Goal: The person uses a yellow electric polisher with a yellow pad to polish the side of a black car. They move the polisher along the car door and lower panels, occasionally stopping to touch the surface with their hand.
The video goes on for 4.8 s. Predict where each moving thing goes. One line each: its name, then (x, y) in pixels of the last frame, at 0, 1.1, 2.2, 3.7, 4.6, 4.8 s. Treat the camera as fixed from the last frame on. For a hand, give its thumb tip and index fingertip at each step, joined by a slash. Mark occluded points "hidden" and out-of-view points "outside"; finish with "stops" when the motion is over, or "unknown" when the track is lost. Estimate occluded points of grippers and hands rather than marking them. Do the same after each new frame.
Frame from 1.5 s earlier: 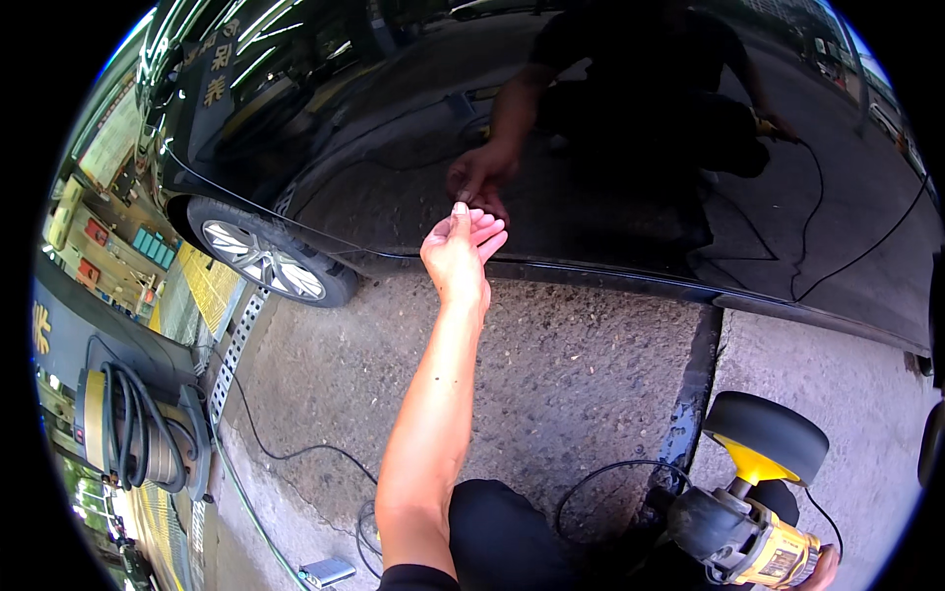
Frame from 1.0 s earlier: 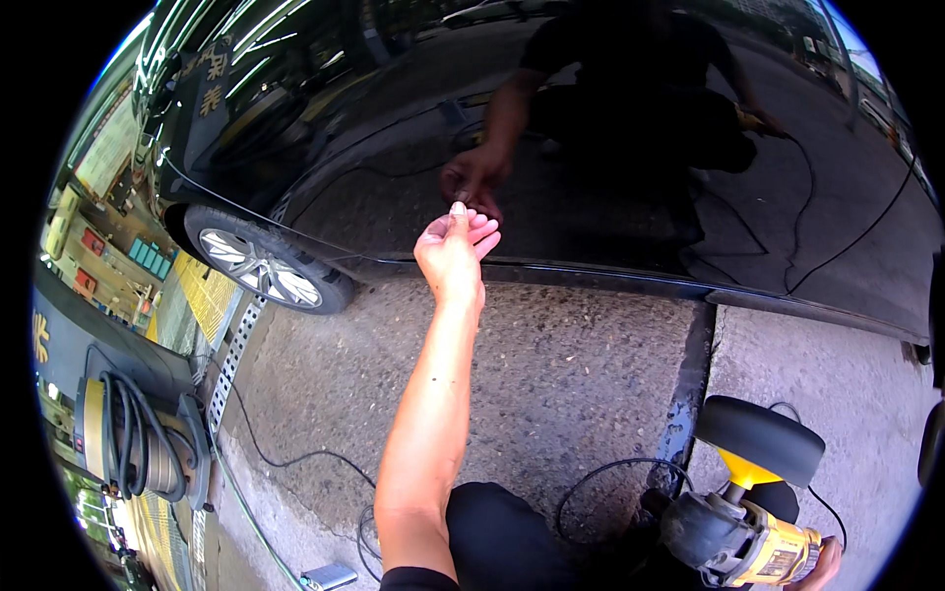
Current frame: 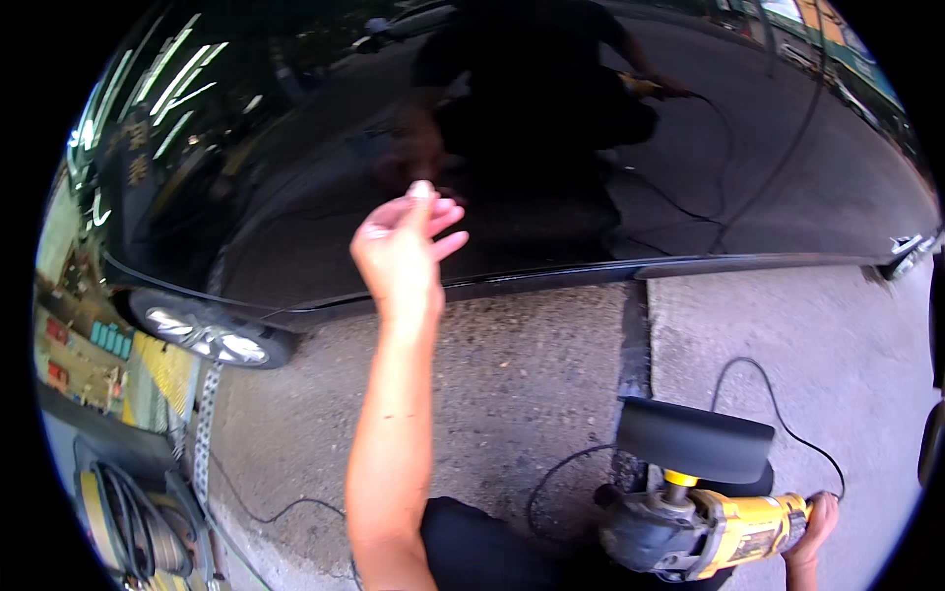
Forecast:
yellow electric polisher: (701, 517) (654, 336) (622, 340) (586, 351) (541, 334) (612, 323)
left hand: (426, 185)/(430, 195) (614, 375)/(605, 373) (594, 368)/(589, 366) (549, 365)/(555, 369) (505, 353)/(492, 340) (592, 338)/(576, 328)
right hand: (790, 507)/(807, 510) (744, 383)/(755, 377) (732, 356)/(732, 346) (715, 345)/(714, 340) (688, 323)/(682, 311) (724, 326)/(726, 312)

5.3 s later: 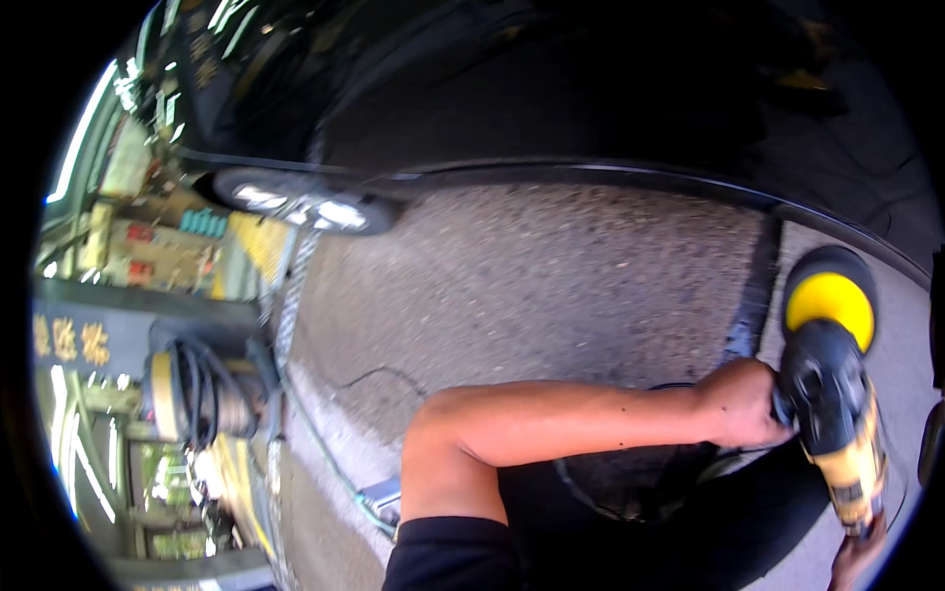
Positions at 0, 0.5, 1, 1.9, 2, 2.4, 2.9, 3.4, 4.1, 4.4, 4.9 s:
yellow electric polisher: (834, 406) (777, 424) (711, 438) (722, 487) (726, 485) (725, 478) (739, 474) (736, 466) (711, 400) (721, 356) (701, 305)
small silver metal can: (384, 495) (384, 495) (427, 445) (500, 359) (509, 346) (637, 301) (565, 295) (390, 370) (390, 391) stops
left hand: (774, 428)/(769, 408) (449, 399)/(431, 381) (409, 435)/(396, 434) (512, 360)/(498, 352) (520, 351)/(508, 342) (645, 283)/(641, 237) (575, 305)/(565, 285) (395, 360)/(387, 368) (599, 454)/(605, 410) (686, 414)/(657, 376) (676, 345)/(673, 332)

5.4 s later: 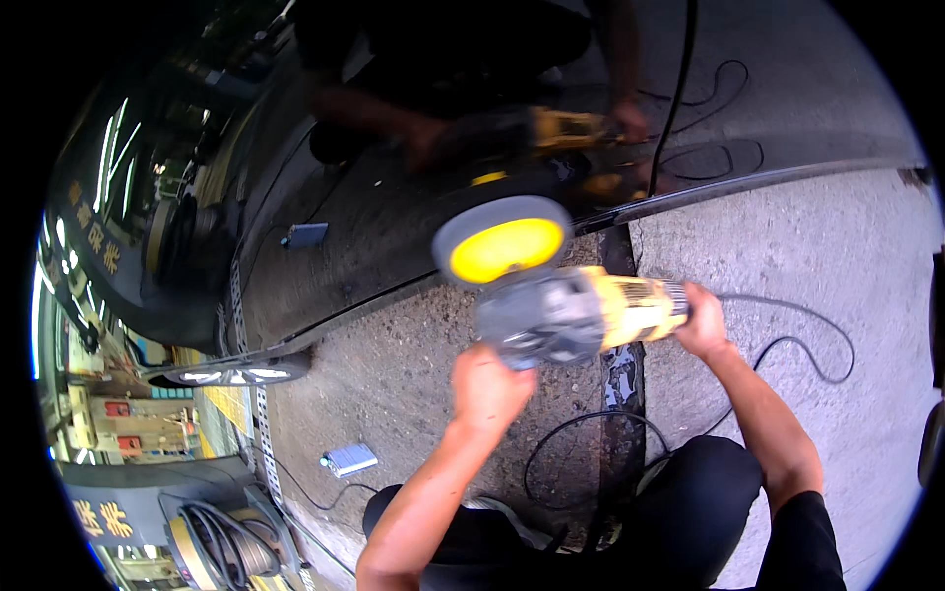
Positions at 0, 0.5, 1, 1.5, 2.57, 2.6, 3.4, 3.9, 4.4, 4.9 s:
yellow electric polisher: (573, 306) (503, 325) (620, 293) (484, 350) (431, 357) (414, 361) (538, 326) (358, 363) (336, 375) (361, 359)
left hand: (522, 354)/(518, 340) (470, 355)/(454, 334) (577, 355)/(572, 343) (460, 402)/(461, 399) (405, 384)/(405, 380) (394, 385)/(394, 381) (518, 359)/(520, 355) (367, 368)/(372, 366) (379, 361)/(382, 364) (358, 374)/(361, 368)
right hand: (667, 316)/(677, 301) (646, 297)/(652, 283) (696, 317)/(698, 298) (616, 338)/(616, 325) (579, 327)/(576, 317) (563, 330)/(559, 321) (729, 332)/(709, 319) (382, 355)/(372, 353) (287, 392)/(280, 388) (412, 369)/(376, 359)

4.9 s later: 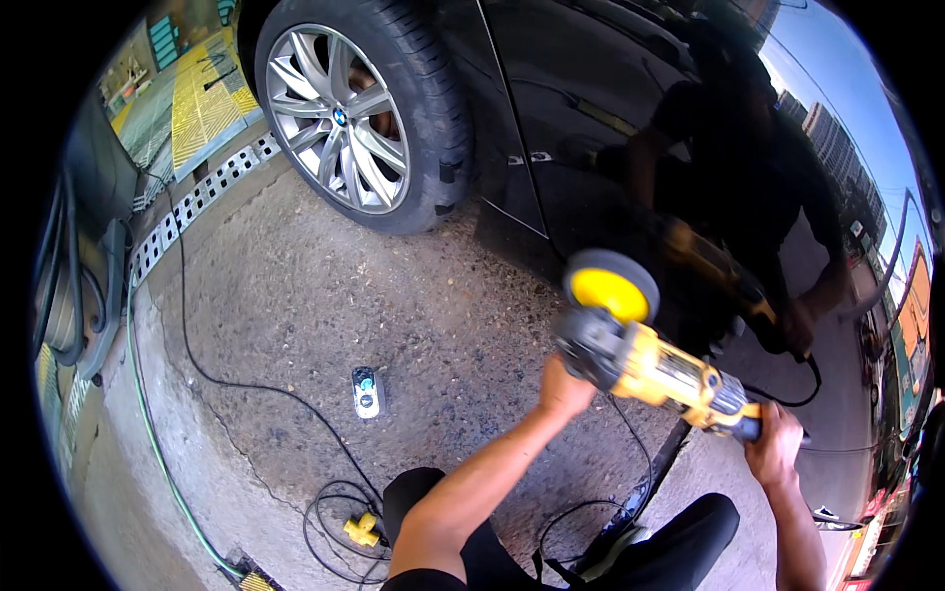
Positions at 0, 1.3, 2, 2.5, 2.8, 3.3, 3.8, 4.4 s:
yellow electric polisher: (650, 365) (730, 393) (818, 406) (826, 582) (864, 528) (858, 140) outside (821, 319)
left hand: (603, 358)/(595, 351) (717, 395)/(716, 372) (842, 461)/(847, 434) unknown
right hand: (754, 431)/(763, 417) (750, 464)/(767, 459) (753, 493)/(770, 482) (739, 587)/(756, 576) (747, 577)/(760, 563) (755, 450)/(780, 432) (760, 309)/(784, 286) (664, 469)/(687, 436)

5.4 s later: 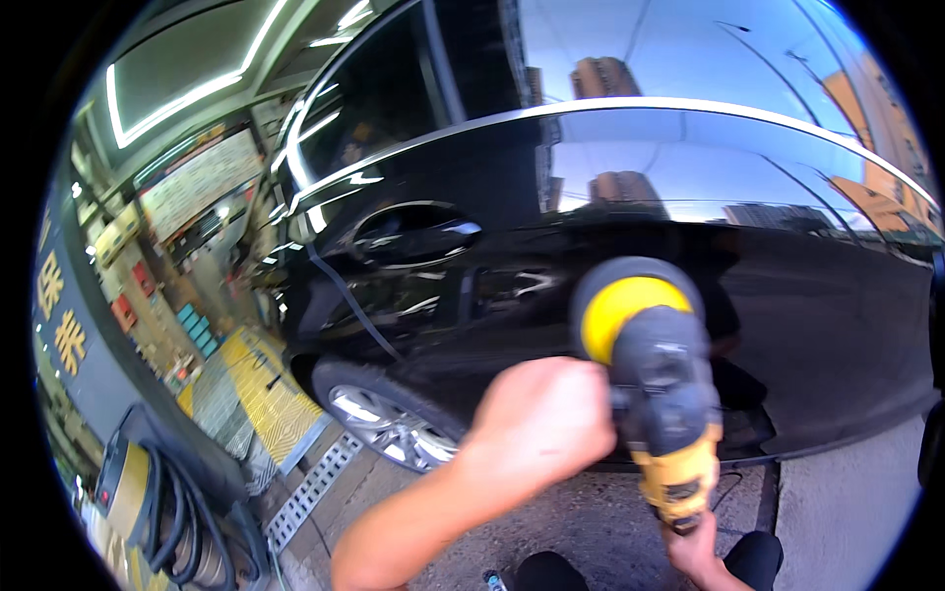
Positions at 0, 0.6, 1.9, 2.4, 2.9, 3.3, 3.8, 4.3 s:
yellow electric polisher: (664, 396) (766, 391) (819, 406) (733, 435) (480, 439) (509, 469) (592, 501) (693, 476)
left hand: (582, 418)/(575, 417) (735, 402)/(727, 401) (803, 405)/(796, 394) (698, 472)/(691, 446) (429, 440)/(429, 437) (481, 470)/(475, 456) (562, 511)/(557, 501) (657, 490)/(650, 486)
right hand: (661, 519)/(663, 501) (701, 519)/(710, 502) (758, 518)/(764, 502) (748, 511)/(750, 494) (598, 490)/(603, 475) (630, 495)/(632, 485) (688, 513)/(691, 504) (726, 499)/(740, 495)

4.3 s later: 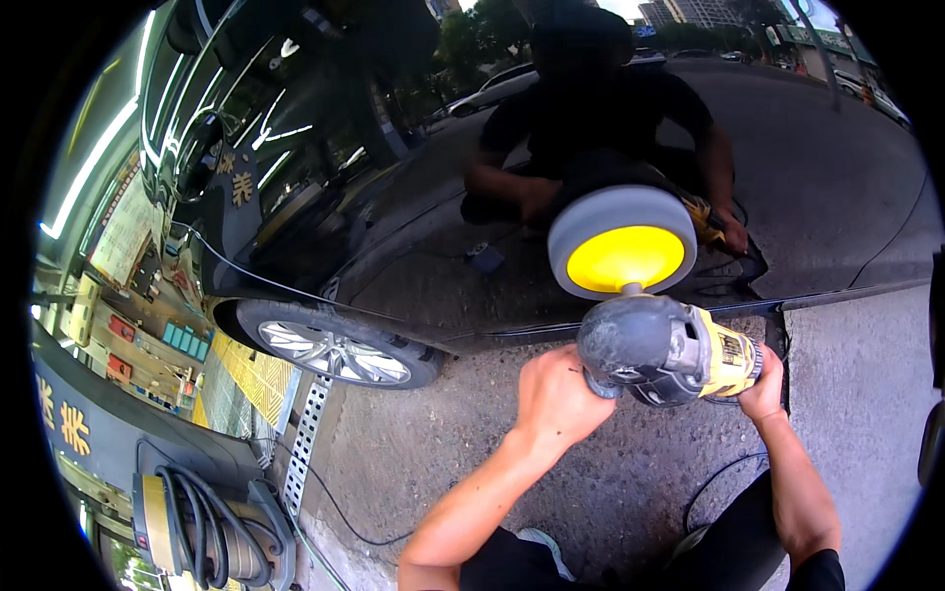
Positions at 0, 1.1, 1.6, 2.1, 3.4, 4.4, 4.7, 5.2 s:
yellow electric polisher: (664, 340) (632, 368) (562, 384) (568, 378) (558, 374) (777, 524) stops
left hand: (601, 371)/(591, 364) (590, 394)/(583, 392) (534, 407)/(532, 401) (541, 391)/(537, 382) (521, 391)/(515, 380) (522, 316)/(537, 326) (480, 318)/(498, 325) (478, 318)/(492, 324)
right hand: (722, 367)/(739, 361) (731, 390)/(733, 377) (683, 382)/(680, 373) (686, 364)/(684, 356) (676, 369)/(676, 355) (835, 547)/(837, 554) (839, 537)/(845, 537) (827, 541)/(834, 544)

